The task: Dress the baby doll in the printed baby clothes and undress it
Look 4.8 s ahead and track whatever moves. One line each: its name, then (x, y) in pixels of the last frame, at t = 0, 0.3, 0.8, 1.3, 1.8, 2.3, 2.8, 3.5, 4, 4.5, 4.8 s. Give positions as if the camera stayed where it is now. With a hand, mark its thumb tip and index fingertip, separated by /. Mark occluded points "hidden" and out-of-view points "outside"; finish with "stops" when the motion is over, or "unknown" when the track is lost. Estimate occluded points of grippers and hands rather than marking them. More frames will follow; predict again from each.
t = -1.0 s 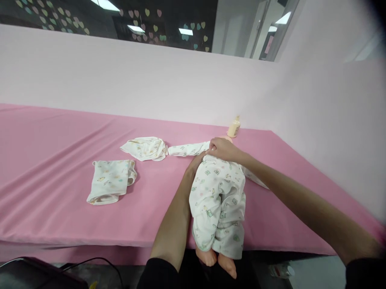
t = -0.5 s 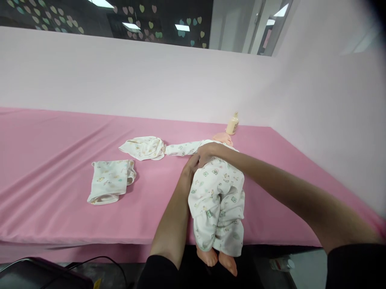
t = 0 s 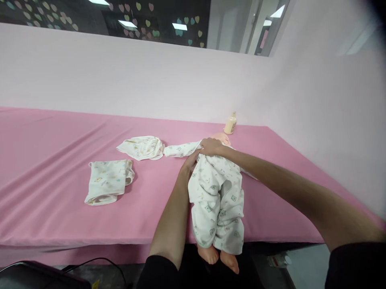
printed baby shirt: (217, 152) (216, 153) (217, 149) (219, 151) (219, 152) (217, 157) (219, 162) (221, 162) stops
printed baby pants: (217, 201) (217, 199) (221, 198) (235, 202) (235, 202) (235, 202) (235, 202) (235, 202) (235, 202) (235, 202) (229, 211)
left hand: (204, 149)/(210, 150) (206, 150)/(211, 149) (205, 151)/(204, 157) (206, 148)/(203, 151) (209, 155)/(205, 157) (201, 168)/(200, 169) (191, 171)/(192, 172) (212, 172)/(210, 174) (212, 194)/(209, 190) (196, 248)/(205, 238) (192, 238)/(195, 238)
right hand: (203, 153)/(204, 152) (202, 150)/(207, 150) (232, 156)/(236, 157) (223, 167)/(221, 160) (222, 160)/(220, 155) (236, 158)/(238, 154) (250, 183)/(254, 193) (248, 183)/(249, 190) (234, 187)/(233, 188) (250, 251)/(246, 238) (246, 251)/(245, 246)

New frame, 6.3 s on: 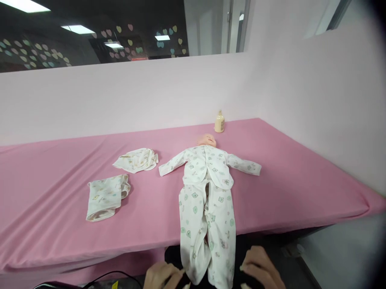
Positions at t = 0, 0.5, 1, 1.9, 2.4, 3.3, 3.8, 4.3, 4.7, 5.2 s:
printed baby pants: (207, 227) (208, 225) (208, 200) stops
right hand: (247, 272)/(245, 262) (232, 274)/(220, 280) (240, 265)/(236, 255) (211, 145)/(213, 148) (206, 145)/(205, 144) (211, 146)/(212, 146) (210, 146)/(212, 147) (211, 150)/(207, 152) (213, 148)/(214, 150) (211, 152)/(216, 152)

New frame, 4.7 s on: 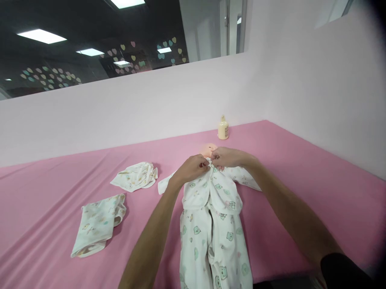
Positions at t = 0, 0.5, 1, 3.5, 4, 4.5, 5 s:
baby doll: (211, 201) (211, 201) (211, 201) (211, 201) (211, 201) (207, 192) (211, 191)
printed baby shirt: (211, 187) (211, 188) (206, 186) (216, 173) (191, 177) (181, 184) (183, 187)
left hand: (208, 167)/(209, 171) (204, 166)/(204, 169) (203, 168)/(201, 173) (155, 181)/(156, 184) (179, 168)/(178, 170) (168, 172)/(170, 174) (166, 173)/(168, 177)
right hand: (216, 163)/(218, 167) (214, 169)/(220, 170) (217, 182)/(214, 185) (262, 168)/(269, 175) (203, 166)/(202, 164) (190, 179)/(182, 166) (190, 173)/(186, 162)

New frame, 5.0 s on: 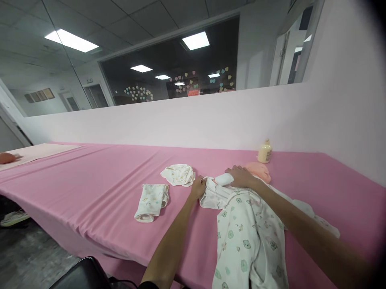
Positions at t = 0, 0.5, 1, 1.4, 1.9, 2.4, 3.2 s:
baby doll: (249, 207) (249, 208) (255, 211) (264, 215) (285, 215) (279, 210) (268, 208)
printed baby shirt: (217, 195) (213, 196) (261, 193) (266, 197) (282, 204) (294, 203) (306, 220)
left hand: (205, 178)/(205, 182) (203, 179)/(202, 183) (206, 181)/(203, 183) (207, 180)/(206, 181) (264, 183)/(261, 181) (275, 203)/(276, 191) (300, 206)/(297, 207)
right hand: (228, 183)/(225, 173) (218, 184)/(216, 182) (217, 182)/(214, 178) (214, 185)/(213, 180) (320, 215)/(333, 236) outside/(379, 217) (313, 208)/(315, 216)

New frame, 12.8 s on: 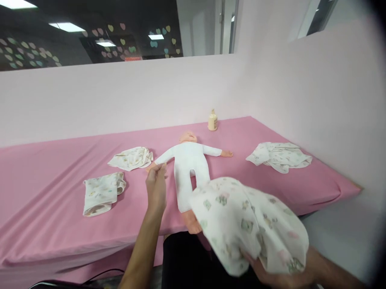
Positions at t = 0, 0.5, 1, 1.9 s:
printed baby pants: hidden (229, 215) (226, 202) (260, 189)
left hand: (165, 166)/(166, 167) (195, 177)/(200, 175) (209, 171)/(209, 168) (270, 186)/(257, 159)

